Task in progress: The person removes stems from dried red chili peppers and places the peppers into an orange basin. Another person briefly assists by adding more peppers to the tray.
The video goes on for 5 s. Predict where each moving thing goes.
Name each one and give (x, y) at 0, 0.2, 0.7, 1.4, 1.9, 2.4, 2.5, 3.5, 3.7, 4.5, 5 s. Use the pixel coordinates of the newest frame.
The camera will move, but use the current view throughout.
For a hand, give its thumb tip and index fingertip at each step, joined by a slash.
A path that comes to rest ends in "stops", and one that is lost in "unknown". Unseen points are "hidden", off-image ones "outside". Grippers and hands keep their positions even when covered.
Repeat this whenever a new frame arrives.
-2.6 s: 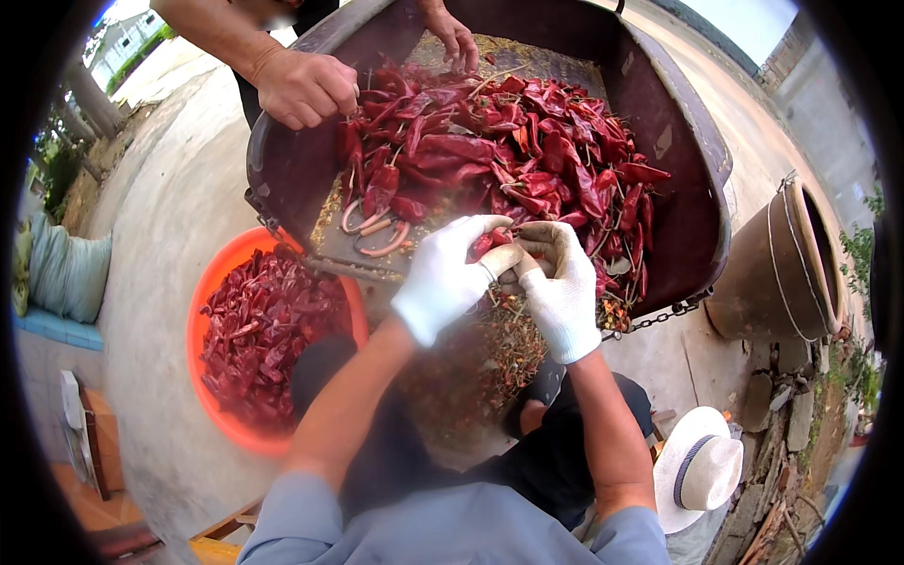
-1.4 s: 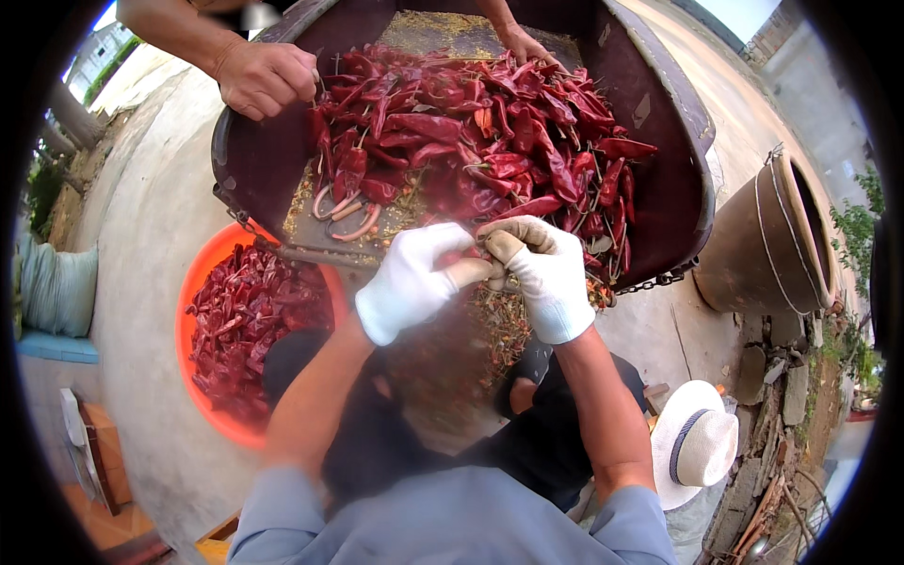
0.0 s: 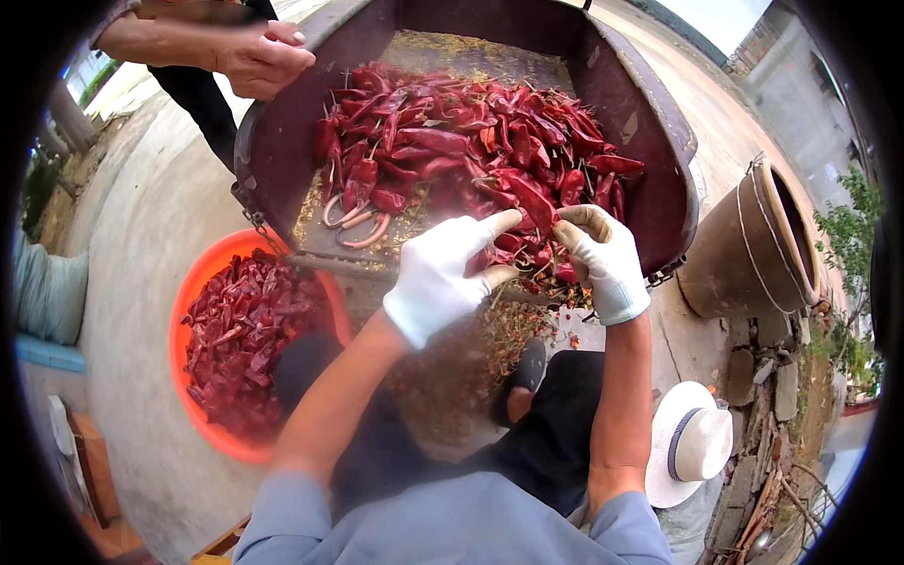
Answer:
dried red chili peppers: (487, 257) (498, 282) (480, 349) (458, 362) (429, 379) (248, 348) (248, 348) hidden hidden hidden hidden
dried red chili peppers: hidden hidden hidden hidden hidden hidden hidden (517, 221) (514, 208) (487, 205) (501, 220)
left hand: (510, 272)/(520, 222) (513, 296)/(523, 255) (486, 354)/(491, 330) (490, 369)/(485, 351) (474, 397)/(461, 331) (268, 354)/(249, 331) (251, 356)/(225, 326) (511, 234)/(517, 202) (494, 209)/(489, 185) (480, 215)/(484, 190) (475, 205)/(470, 184)
right hand: (560, 227)/(557, 221) (535, 280)/(529, 270) (506, 371)/(506, 343) (538, 334)/(535, 299) (476, 366)/(459, 340) (435, 349)/(425, 324) (453, 331)/(447, 310) (535, 225)/(533, 215) (518, 227)/(531, 197) (500, 216)/(498, 198) (501, 226)/(505, 213)

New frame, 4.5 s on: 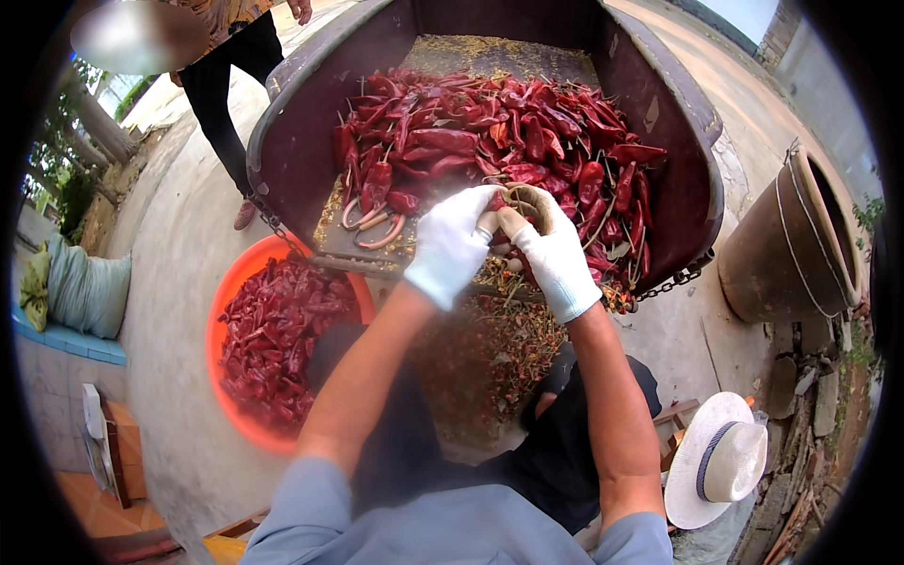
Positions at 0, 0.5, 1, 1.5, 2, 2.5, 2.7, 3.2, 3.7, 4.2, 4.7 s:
dried red chili peppers: (497, 202) (511, 217) (498, 241) (495, 247) (507, 240) (439, 221) (444, 241) (471, 264) (481, 278) (464, 244) (493, 283)
left hand: (491, 212)/(494, 187) (484, 202)/(478, 181) (491, 250)/(503, 214) (492, 259)/(494, 243) (500, 239)/(509, 259) (455, 242)/(454, 193) (475, 244)/(473, 228) (501, 270)/(490, 245) (494, 279)/(493, 265) (469, 246)/(463, 249) (527, 295)/(523, 271)
right hand: (508, 211)/(509, 194) (511, 222)/(516, 209) (505, 233)/(509, 225) (509, 236)/(508, 245) (538, 221)/(527, 238) (558, 235)/(546, 221) (537, 252)/(533, 233) (514, 255)/(515, 247) (502, 265)/(511, 258) (600, 204)/(580, 212) (540, 219)/(496, 216)

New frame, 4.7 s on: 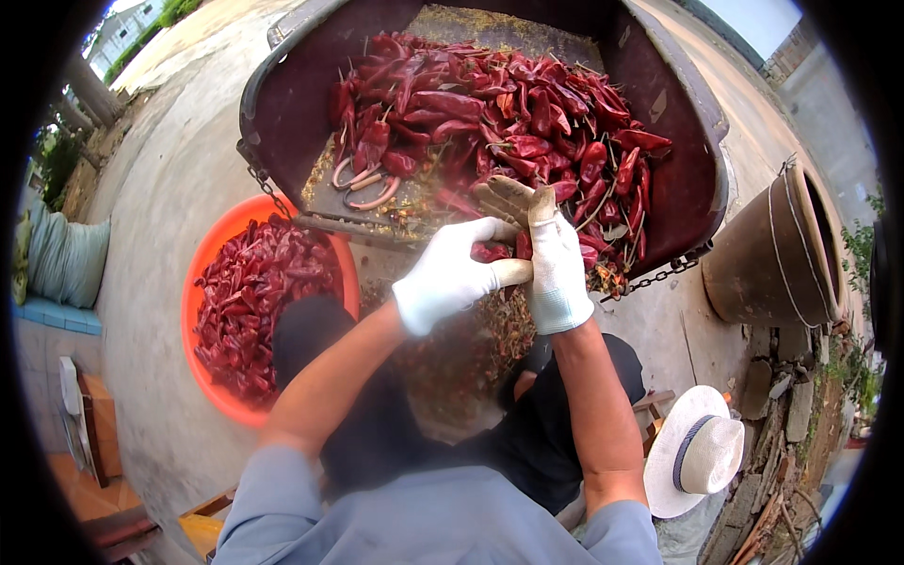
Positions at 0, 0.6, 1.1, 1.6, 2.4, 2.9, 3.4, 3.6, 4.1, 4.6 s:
dried red chili peppers: (492, 251) (497, 253) (434, 235) (386, 251) (387, 254) hidden hidden hidden hidden hidden
bunch of dried red chilies: hidden hidden hidden hidden hidden (490, 251) (491, 255) (492, 246) (490, 220) (497, 222)
left hand: (527, 267)/(522, 242) (510, 274)/(512, 255) (454, 256)/(453, 238) (381, 265)/(380, 241) (378, 274)/(366, 253) (356, 179)/(355, 168) (394, 165)/(393, 153) (410, 164)/(406, 153) (456, 227)/(461, 211) (380, 173)/(361, 161)
right hand: (550, 189)/(500, 183) (526, 221)/(519, 249) (577, 208)/(568, 204) (479, 262)/(477, 242) (426, 285)/(420, 250) (480, 252)/(470, 236) (468, 263)/(469, 238) (464, 250)/(465, 231) (471, 228)/(488, 199) (473, 233)/(480, 216)

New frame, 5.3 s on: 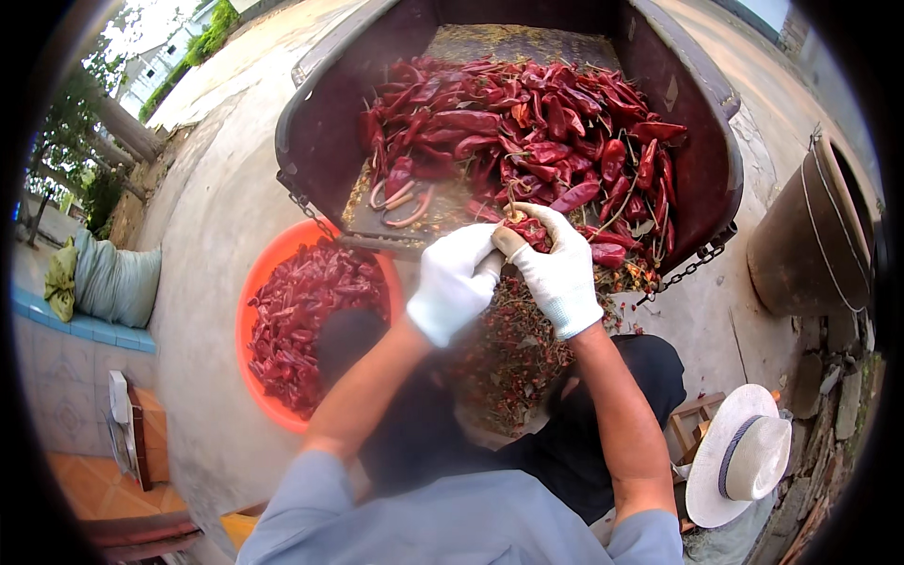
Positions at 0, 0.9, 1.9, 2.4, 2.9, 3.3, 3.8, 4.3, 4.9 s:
bunch of dried red chilies: (528, 234) (492, 283) (513, 228) (526, 239) (513, 258) (513, 271) (517, 241) (544, 226) (532, 299)
left hand: (495, 251)/(501, 231) (421, 194)/(441, 206) (475, 225)/(469, 208) (494, 247)/(497, 222) (443, 195)/(462, 209) (436, 175)/(430, 162) (448, 186)/(451, 180) (509, 248)/(509, 239) (509, 302)/(503, 288)
right hand: (498, 237)/(516, 209) (492, 285)/(481, 263) (488, 236)/(494, 217) (501, 247)/(513, 224) (489, 273)/(484, 261) (490, 281)/(493, 267) (494, 252)/(498, 236) (525, 235)/(531, 216) (512, 318)/(513, 281)

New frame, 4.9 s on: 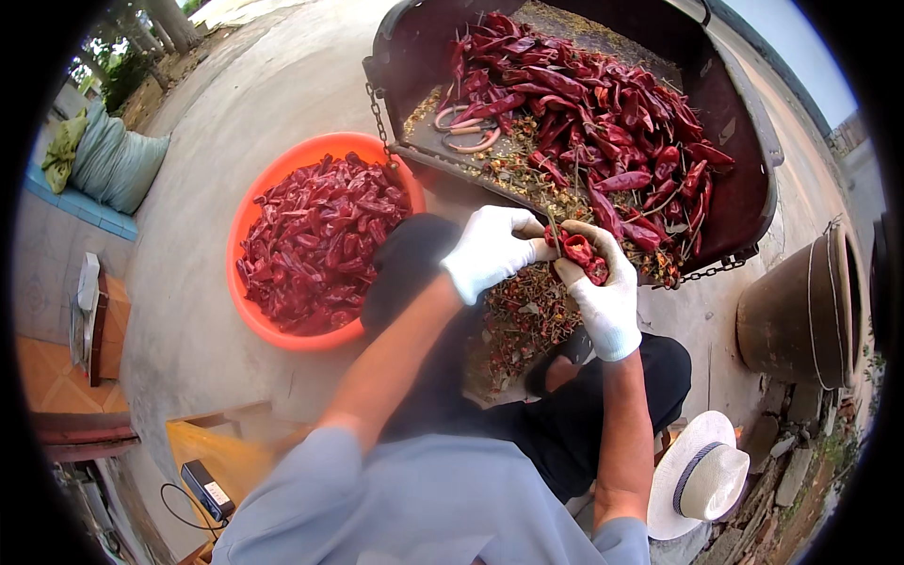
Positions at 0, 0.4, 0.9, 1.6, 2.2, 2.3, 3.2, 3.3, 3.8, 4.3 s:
bunch of dried red chilies: (579, 253) (584, 271) (594, 288) (604, 276) (571, 287) (573, 291) (566, 279) (552, 280) (561, 280) (582, 258)
left hand: (556, 251)/(550, 239) (558, 259)/(565, 235) (563, 245)/(575, 252) (508, 218)/(506, 203) (557, 297)/(573, 270) (558, 301)/(577, 273) (437, 232)/(440, 211) (505, 276)/(508, 248) (495, 194)/(495, 183) (460, 166)/(447, 156)
right hand: (561, 262)/(569, 230) (570, 273)/(580, 241) (578, 293)/(586, 264) (581, 286)/(591, 257) (569, 301)/(587, 249) (568, 302)/(589, 246) (559, 286)/(570, 253) (549, 289)/(557, 256) (553, 289)/(557, 276) (576, 263)/(572, 248)

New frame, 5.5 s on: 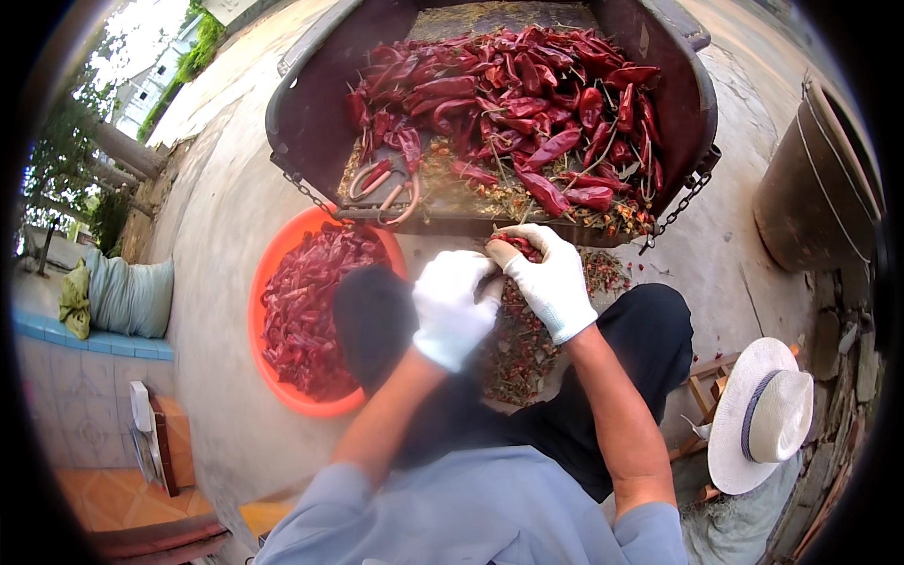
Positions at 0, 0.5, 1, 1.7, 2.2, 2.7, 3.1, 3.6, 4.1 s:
bunch of dried red chilies: (518, 249) (522, 266) (523, 260) (510, 262) (526, 243) (510, 261) (508, 303) (511, 326) (505, 320)
left hand: (494, 277)/(492, 261) (436, 205)/(436, 194) (422, 156)/(403, 159) (429, 193)/(425, 182) (497, 285)/(505, 274) (500, 259)/(496, 247) (422, 214)/(443, 230) (496, 273)/(508, 274) (521, 215)/(515, 216)
right hand: (494, 249)/(502, 234) (502, 268)/(509, 253) (502, 263)/(511, 252) (516, 226)/(511, 220) (501, 247)/(512, 223) (498, 273)/(501, 247) (506, 277)/(495, 270) (505, 301)/(490, 305) (510, 328)/(517, 320)

